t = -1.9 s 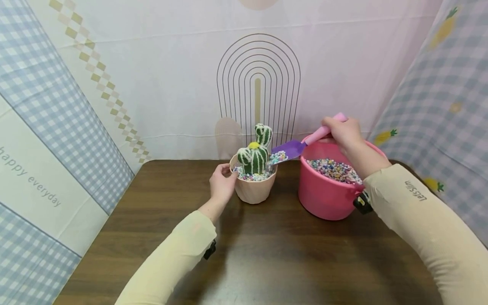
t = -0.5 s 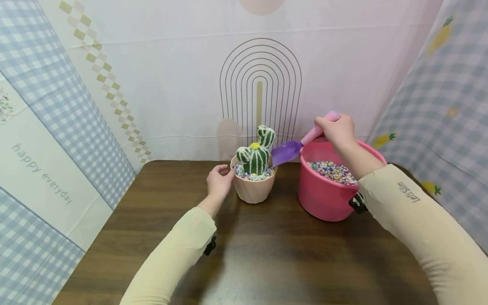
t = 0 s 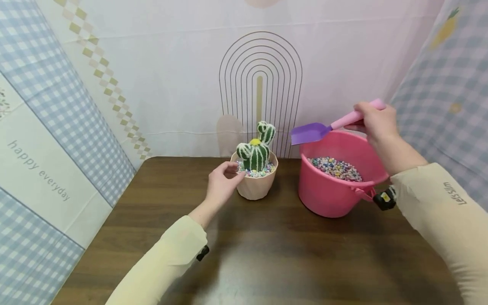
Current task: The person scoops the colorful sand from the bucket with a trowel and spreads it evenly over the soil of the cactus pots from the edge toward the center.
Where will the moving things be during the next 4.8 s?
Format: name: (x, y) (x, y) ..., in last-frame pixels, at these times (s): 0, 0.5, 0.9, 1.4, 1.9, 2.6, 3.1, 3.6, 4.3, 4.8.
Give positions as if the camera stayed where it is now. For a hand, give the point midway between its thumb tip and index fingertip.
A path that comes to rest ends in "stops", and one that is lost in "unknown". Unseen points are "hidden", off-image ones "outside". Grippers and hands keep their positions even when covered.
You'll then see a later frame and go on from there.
purple trowel with pink handle: (335, 125) (364, 133) (360, 143) (352, 157) (351, 163) (343, 154) (348, 149) (356, 146) stops
left hand: (245, 169) (286, 169) (302, 161) (308, 150) (308, 150) (307, 151) (307, 151) (307, 151) (301, 158) (257, 163)
right hand: (356, 108) (377, 117) (364, 131) (355, 147) (353, 150) (357, 137) (368, 134) (377, 131) (384, 130) (381, 128)

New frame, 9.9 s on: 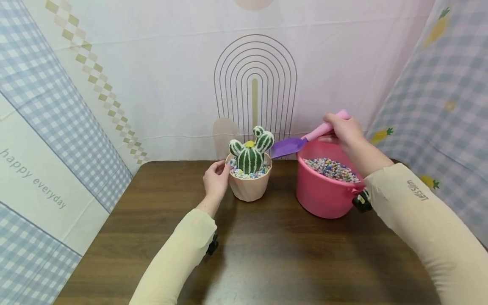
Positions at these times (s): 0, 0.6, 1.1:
purple trowel with pink handle: (309, 138) (340, 130) (364, 130)
left hand: (230, 163) (239, 162) (267, 157)
right hand: (326, 120) (362, 113) (388, 113)

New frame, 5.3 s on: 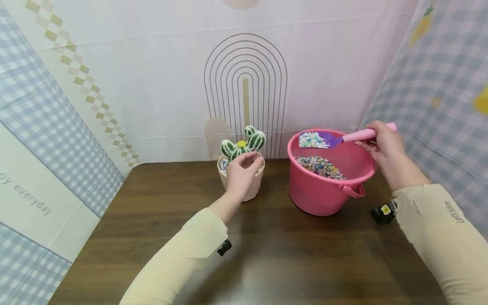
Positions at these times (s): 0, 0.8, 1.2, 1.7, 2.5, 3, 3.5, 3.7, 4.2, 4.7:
purple trowel with pink handle: (345, 139) (336, 134) (335, 135) (335, 135) (332, 135) (331, 135) (321, 134) (314, 134) (304, 134) (301, 135)
left hand: (261, 156) (225, 167) (225, 165) (229, 165) (230, 162) stops
right hand: (368, 125) (358, 122) (357, 123) (356, 123) (353, 122) (352, 122) (342, 120) (334, 119) (322, 120) (318, 122)

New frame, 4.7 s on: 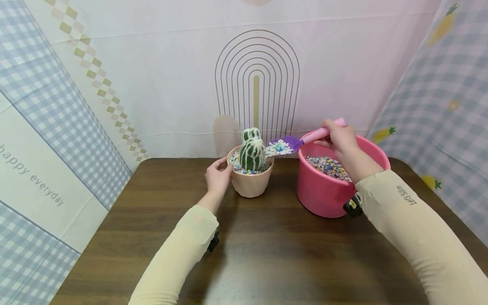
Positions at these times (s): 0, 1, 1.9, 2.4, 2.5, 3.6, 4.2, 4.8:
purple trowel with pink handle: (306, 140) (304, 140) (304, 140) (304, 139) (304, 139) (300, 137) (301, 135) (335, 124)
right hand: (325, 127) (322, 127) (320, 126) (322, 126) (321, 126) (317, 123) (316, 120) (357, 105)

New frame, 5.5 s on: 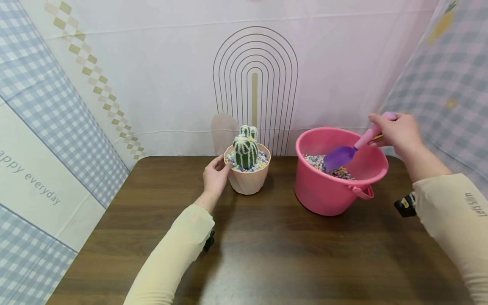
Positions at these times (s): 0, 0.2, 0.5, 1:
purple trowel with pink handle: (359, 144) (355, 152) (357, 156) (356, 156)
right hand: (370, 120) (368, 127) (373, 137) (376, 130)

